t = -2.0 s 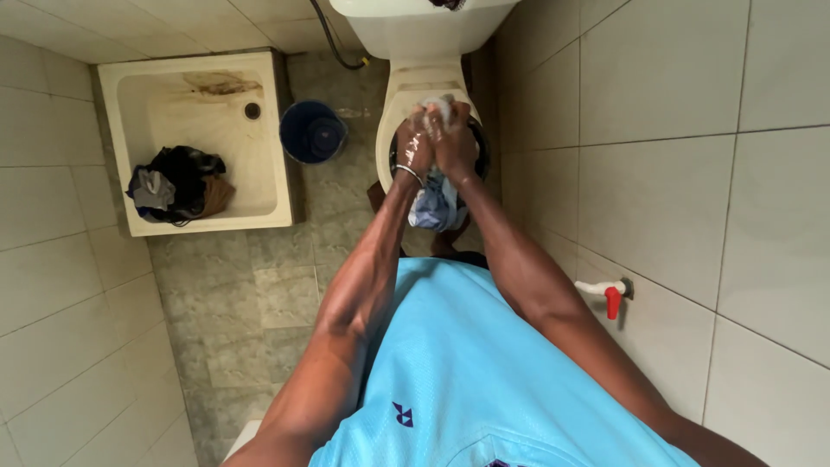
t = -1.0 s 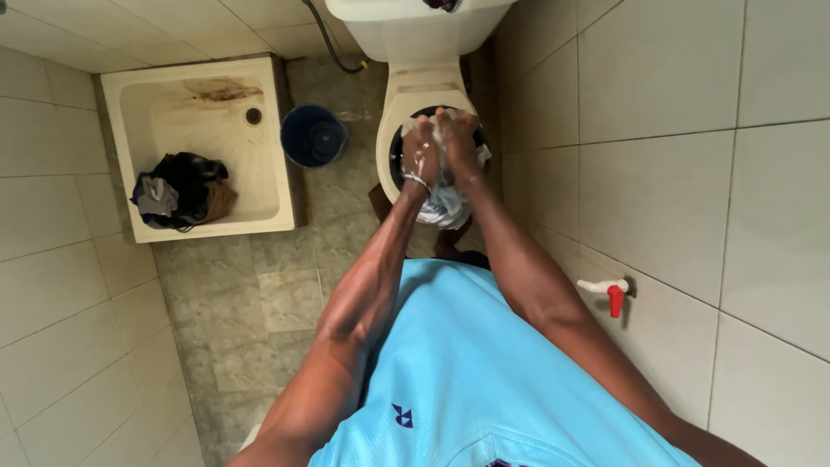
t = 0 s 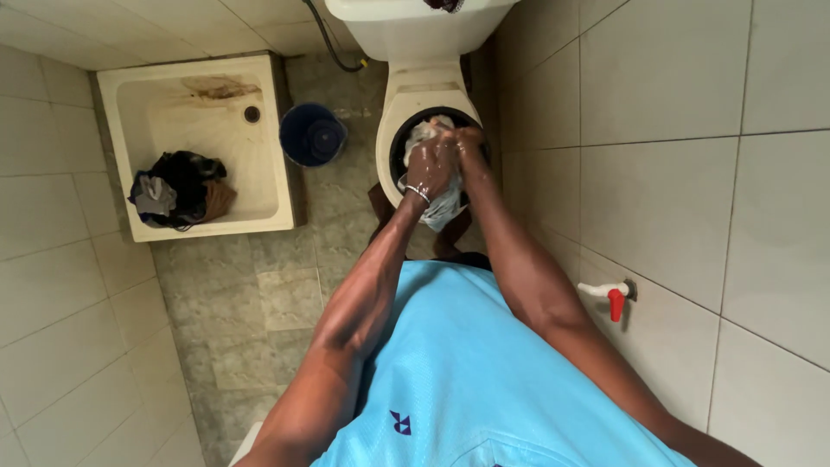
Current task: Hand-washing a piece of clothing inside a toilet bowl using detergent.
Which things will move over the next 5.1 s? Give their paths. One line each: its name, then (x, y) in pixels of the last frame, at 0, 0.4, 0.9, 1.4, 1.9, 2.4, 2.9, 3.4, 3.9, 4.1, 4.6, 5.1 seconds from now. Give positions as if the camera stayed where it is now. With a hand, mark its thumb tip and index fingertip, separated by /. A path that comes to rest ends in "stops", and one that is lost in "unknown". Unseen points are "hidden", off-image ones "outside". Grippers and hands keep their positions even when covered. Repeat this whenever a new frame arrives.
wet grey and blue garment: (438, 175) (444, 173) (439, 182) (442, 173) (441, 180) (433, 176) (444, 162) (437, 133) (437, 138) (441, 158) (425, 139) (443, 167)
left hand: (450, 136)/(449, 143) (432, 125)/(428, 127) (424, 107)/(424, 114) (438, 103)/(436, 107) (436, 117)/(437, 120) (435, 115)/(428, 107) (436, 112)/(434, 131) (441, 126)/(441, 108) (420, 118)/(418, 120) (425, 127)/(426, 125) (411, 100)/(416, 102) (427, 119)/(431, 131)
right hand: (449, 125)/(451, 130) (438, 126)/(440, 123) (438, 112)/(452, 111) (436, 119)/(442, 113) (438, 104)/(452, 110) (426, 112)/(429, 121) (458, 109)/(458, 118) (440, 110)/(439, 89) (412, 150)/(423, 140) (432, 109)/(446, 107) (412, 141)/(422, 124) (437, 116)/(438, 112)

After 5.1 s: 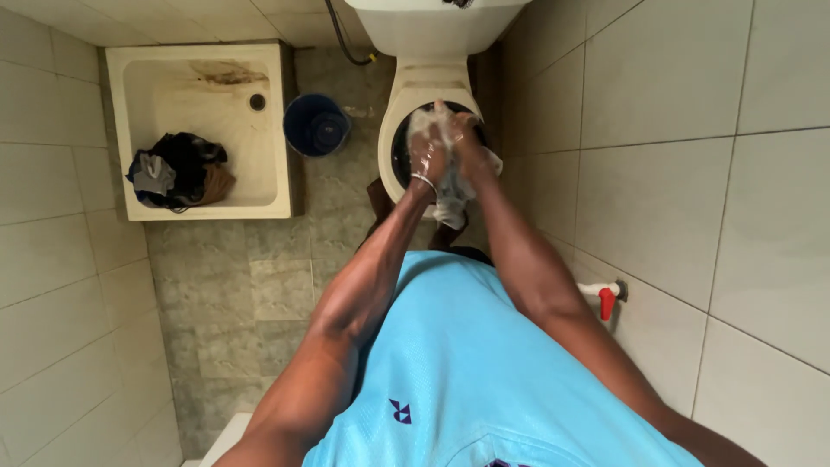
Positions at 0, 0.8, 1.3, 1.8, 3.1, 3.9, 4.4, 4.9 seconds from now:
wet grey and blue garment: (447, 169) (450, 181) (455, 176) (450, 174) (450, 163) (450, 159) (457, 158) (455, 153)
left hand: (434, 120)/(438, 132) (427, 99)/(429, 118) (433, 125)/(417, 121) (421, 107)/(432, 128) (425, 125)/(424, 123) (431, 110)/(421, 119) (456, 134)/(451, 139) (443, 118)/(448, 118)
right hand: (445, 118)/(446, 114) (429, 120)/(437, 110) (430, 119)/(432, 110) (441, 111)/(454, 117) (419, 134)/(426, 127) (430, 124)/(438, 119) (450, 118)/(443, 118) (432, 140)/(443, 130)

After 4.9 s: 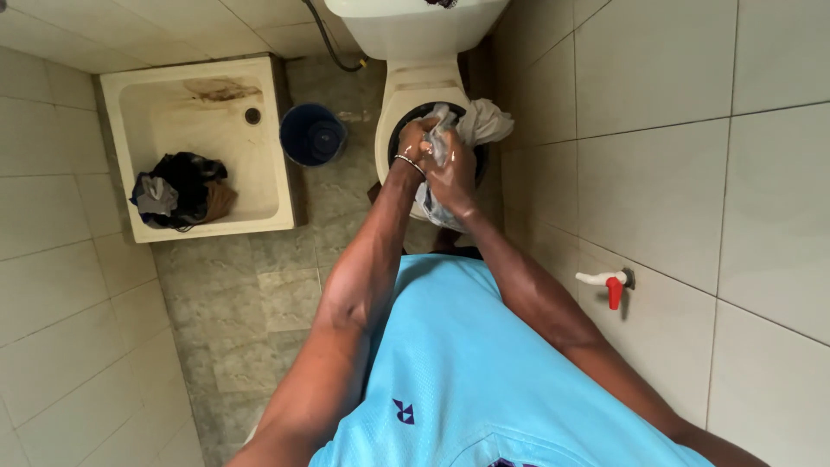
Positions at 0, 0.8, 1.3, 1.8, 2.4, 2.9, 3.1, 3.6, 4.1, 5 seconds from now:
wet grey and blue garment: (447, 156) (444, 172) (444, 163) (472, 170) (439, 130) (431, 149) (442, 146) (450, 154) (466, 161) (441, 162)
left hand: (435, 121)/(440, 121) (444, 122)/(432, 128) (432, 113)/(427, 136) (479, 112)/(479, 139) (417, 99)/(409, 114) (410, 99)/(422, 119) (439, 134)/(443, 138) (433, 102)/(443, 108) (463, 113)/(454, 115) (464, 132)/(456, 131)
right hand: (422, 145)/(432, 134) (436, 107)/(435, 131) (427, 134)/(452, 160) (492, 112)/(468, 119) (430, 108)/(438, 81) (426, 101)/(439, 118) (429, 101)/(434, 102) (414, 134)/(434, 142) (471, 113)/(473, 101) (459, 123)/(458, 125)

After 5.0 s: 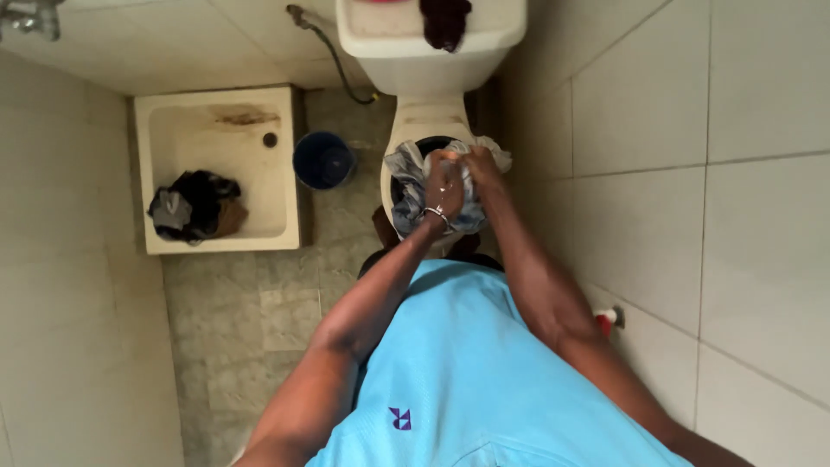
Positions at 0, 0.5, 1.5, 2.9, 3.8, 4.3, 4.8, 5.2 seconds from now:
wet grey and blue garment: (438, 184) (444, 200) (455, 198) (452, 194) (456, 195) (452, 202) (453, 206) (475, 194)
left hand: (458, 155)/(451, 155) (428, 130)/(436, 136) (460, 140)/(454, 143) (436, 111)/(423, 126) (448, 139)/(439, 132) (447, 142)/(445, 143) (446, 147)/(438, 129) (445, 148)/(456, 128)
right hand: (458, 149)/(457, 152) (424, 152)/(428, 153) (460, 141)/(463, 154) (449, 121)/(454, 115) (448, 142)/(460, 129) (445, 131)/(465, 129) (444, 116)/(447, 125) (401, 174)/(403, 169)

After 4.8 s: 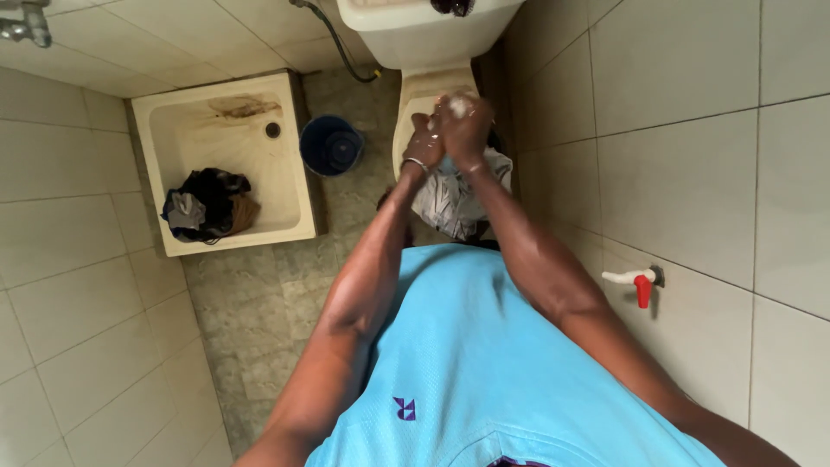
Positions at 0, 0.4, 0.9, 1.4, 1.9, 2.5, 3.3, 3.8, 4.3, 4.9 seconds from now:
wet grey and blue garment: (455, 188) (477, 175) (458, 184) (445, 181) (454, 186) (455, 161) (453, 178) stops
left hand: (444, 126)/(435, 108) (442, 128)/(453, 106) (461, 119)/(459, 106) (443, 110)/(437, 123) (443, 112)/(446, 135) (435, 118)/(428, 131) (441, 164)/(414, 150) (451, 178)/(418, 157) (447, 177)/(416, 158) (422, 167)/(419, 164)
right hand: (438, 94)/(443, 103) (397, 160)/(398, 155) (471, 115)/(464, 120) (443, 149)/(444, 127) (459, 112)/(458, 129) (454, 125)/(456, 125) (458, 157)/(462, 153) (492, 157)/(495, 150) (495, 152)/(493, 147) (473, 140)/(471, 136)

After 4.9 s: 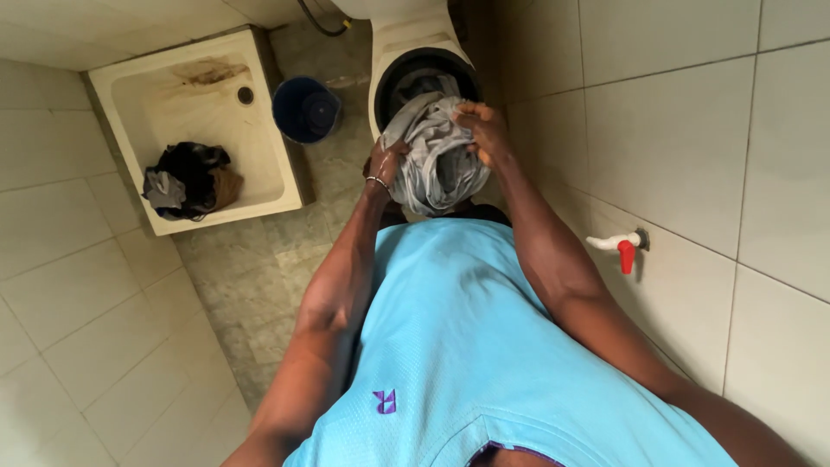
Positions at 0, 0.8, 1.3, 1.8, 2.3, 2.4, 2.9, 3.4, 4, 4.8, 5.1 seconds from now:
wet grey and blue garment: (434, 153) (439, 136) (422, 120) (430, 129) (433, 133) (435, 134) (438, 134) (442, 142) (438, 143) (437, 128) (432, 129)
left hand: (406, 147)/(404, 143) (439, 114)/(436, 103) (374, 56)/(386, 49) (431, 84)/(427, 81) (415, 48)/(414, 45) (422, 62)/(417, 68) (429, 85)/(420, 83) (422, 80)/(432, 95) (413, 66)/(409, 64) (426, 77)/(415, 77) (418, 70)/(424, 68)
right hand: (460, 114)/(458, 109) (431, 77)/(432, 69) (362, 125)/(372, 107) (425, 67)/(422, 70) (393, 96)/(397, 81) (399, 103)/(404, 86) (435, 76)/(434, 69) (435, 70)/(442, 81) (399, 108)/(405, 100) (423, 85)/(425, 72) (397, 107)/(412, 104)

